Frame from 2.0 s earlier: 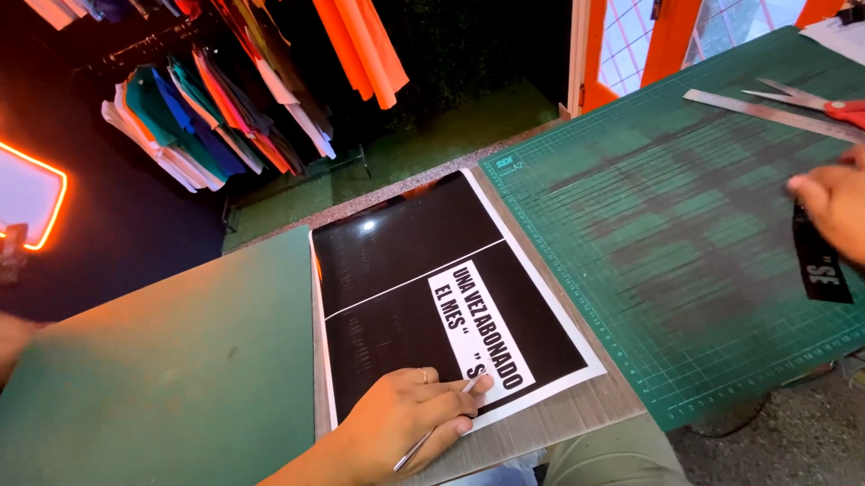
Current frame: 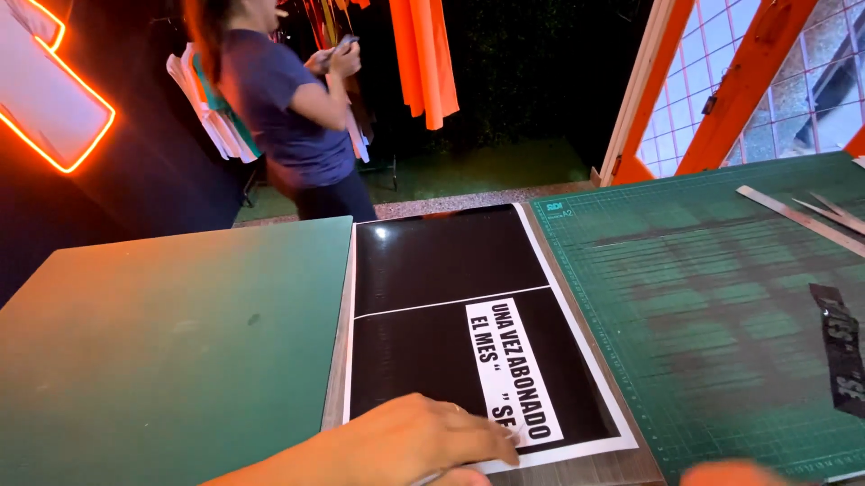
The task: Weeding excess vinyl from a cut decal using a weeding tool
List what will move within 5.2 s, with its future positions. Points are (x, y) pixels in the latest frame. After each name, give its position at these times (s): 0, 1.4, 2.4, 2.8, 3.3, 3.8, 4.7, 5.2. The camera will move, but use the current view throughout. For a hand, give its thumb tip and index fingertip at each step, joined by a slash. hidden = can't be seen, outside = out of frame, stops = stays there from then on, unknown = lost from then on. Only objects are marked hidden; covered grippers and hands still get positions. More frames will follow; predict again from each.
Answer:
metal weeding hook tool: (439, 474) (425, 334) (429, 340) (430, 339) (415, 340) (414, 359) (419, 367) (426, 360)
left hand: (485, 479)/(513, 455) (444, 336)/(451, 338) (443, 344)/(453, 345) (442, 342)/(452, 346) (428, 343)/(437, 343) (427, 355)/(430, 355) (429, 359)/(437, 359) (437, 352)/(440, 355)
right hand: outside (544, 343)/(513, 339) (539, 346)/(501, 344) (530, 350)/(500, 340) (530, 349)/(499, 339) (533, 351)/(504, 341) (513, 358)/(484, 337) (508, 355)/(477, 335)

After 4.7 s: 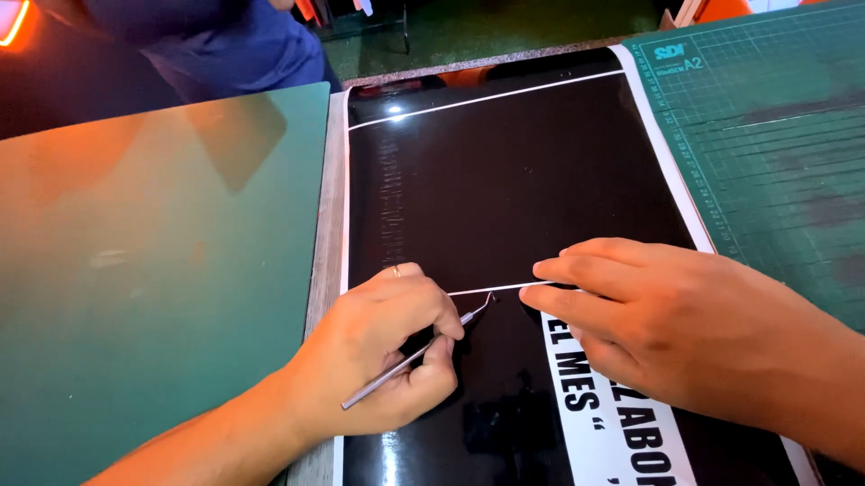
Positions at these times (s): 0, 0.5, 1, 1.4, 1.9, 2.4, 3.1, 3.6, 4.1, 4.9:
metal weeding hook tool: (416, 355) (428, 344) (435, 375) (444, 399) (449, 462) outside outside outside outside outside
left hand: (435, 339)/(447, 344) (447, 329)/(453, 339) (454, 357)/(465, 355) (460, 379)/(475, 378) (461, 435)/(474, 443) outside outside outside outside outside
right hand: (578, 331)/(530, 296) (568, 323)/(517, 290) (560, 337)/(516, 284) (546, 378)/(516, 283) (549, 380)/(519, 284) (550, 377)/(521, 283) (553, 375)/(522, 285) (551, 372)/(519, 282) (550, 375)/(520, 283) (560, 456)/(520, 276)

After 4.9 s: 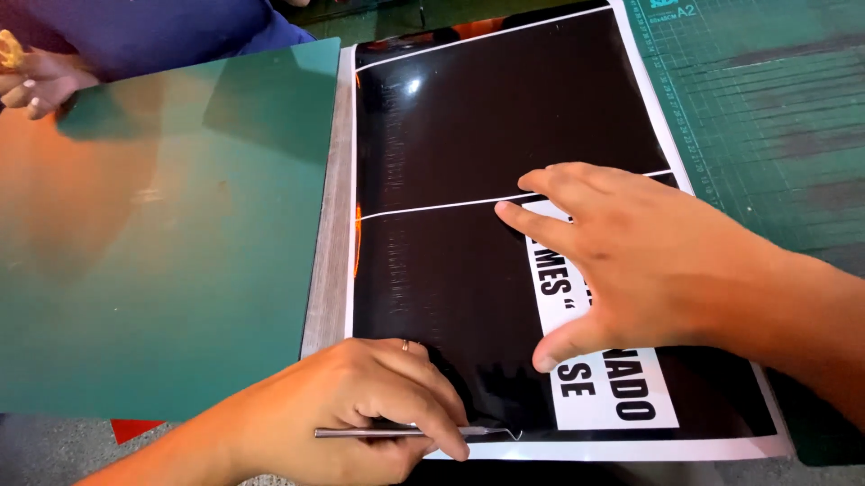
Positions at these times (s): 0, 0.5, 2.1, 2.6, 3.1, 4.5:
metal weeding hook tool: (412, 432) (437, 423) (426, 167) (411, 165) (413, 174) (463, 226)
left hand: (432, 439)/(462, 460) (458, 434)/(485, 452) (436, 164)/(471, 157) (415, 138)/(439, 156) (411, 154)/(442, 166) (437, 233)/(430, 248)

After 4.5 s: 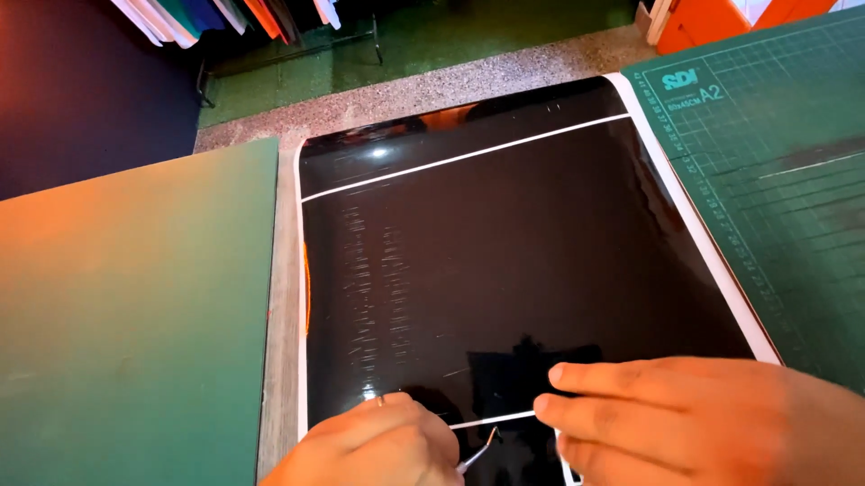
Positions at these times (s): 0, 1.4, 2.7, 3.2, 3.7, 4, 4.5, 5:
metal weeding hook tool: (474, 456) outside outside outside outside outside outside outside
black excess vinyl strip: hidden hidden (521, 478) outside outside outside outside outside
left hand: (438, 471)/outside outside outside outside outside outside outside outside
right hand: (605, 479)/(580, 451) (566, 461)/(521, 405) (547, 459)/(513, 467) (546, 476)/outside outside outside outside outside

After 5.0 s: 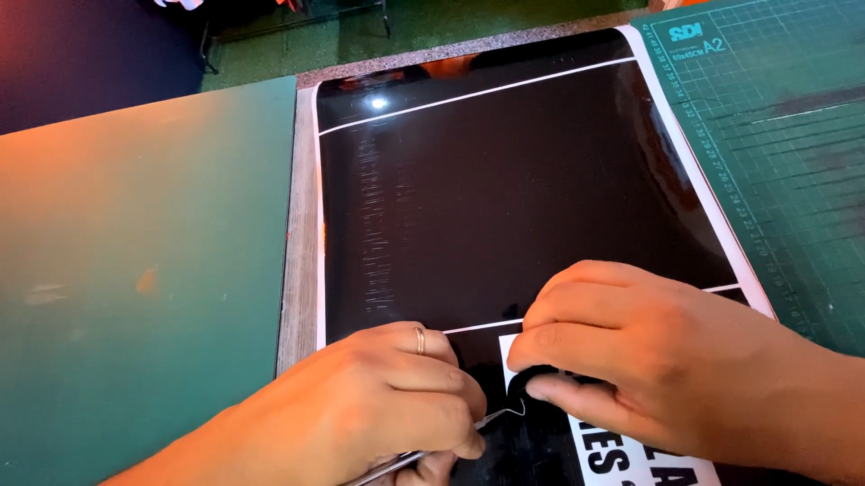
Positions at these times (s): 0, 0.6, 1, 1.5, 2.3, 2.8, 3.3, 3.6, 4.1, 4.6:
metal weeding hook tool: (439, 444) (441, 442) (441, 443) (428, 452) (426, 457) (421, 460) (383, 413) (398, 429) (404, 433) (489, 432)
black excess vinyl strip: (524, 378) (519, 383) (518, 386) (527, 400) (533, 387) (541, 404) (551, 414) (553, 416) (557, 435) (536, 392)
left hand: (465, 436)/(459, 458) (467, 444)/(450, 462) (466, 445)/(456, 460) (461, 432)/(457, 458) (466, 443)/(457, 469) (464, 441)/(464, 468) (435, 420)/(454, 425) (461, 419)/(466, 429) (466, 423)/(473, 428) (476, 457)/(427, 470)
right hand: (530, 386)/(522, 375) (531, 379)/(526, 375) (530, 379)/(525, 376) (535, 394)/(537, 391) (543, 404)/(537, 385) (549, 392)/(544, 399) (582, 420)/(585, 432) (589, 427)/(590, 442) (592, 474)/(589, 470) (576, 417)/(528, 375)

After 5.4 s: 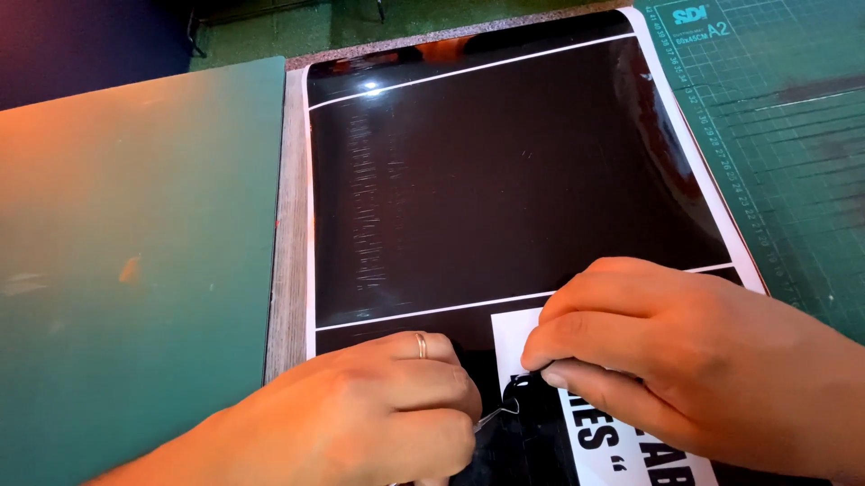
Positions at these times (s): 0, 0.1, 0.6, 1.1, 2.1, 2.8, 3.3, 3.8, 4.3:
metal weeding hook tool: (484, 421) (483, 422) (486, 422) (486, 426) (495, 436) (494, 425) (438, 461) (426, 473) (409, 470)
black excess vinyl strip: (530, 386) (530, 388) (537, 394) (545, 404) (551, 385) (552, 366) (548, 375) (551, 377) (539, 413)
left hand: (470, 447)/(413, 461) (471, 445)/(414, 460) (469, 449)/(413, 464) (469, 452)/(418, 465) (480, 468)/(470, 467) (479, 453)/(444, 469) (486, 439)/(489, 451) (462, 477)/outside (456, 463)/(423, 476)
right hand: (556, 380)/(531, 369) (557, 383)/(532, 371) (561, 392)/(540, 390) (578, 390)/(550, 395) (577, 413)/(546, 385) (577, 387)/(544, 368) (581, 403)/(544, 379) (589, 408)/(551, 387) (550, 416)/(555, 412)

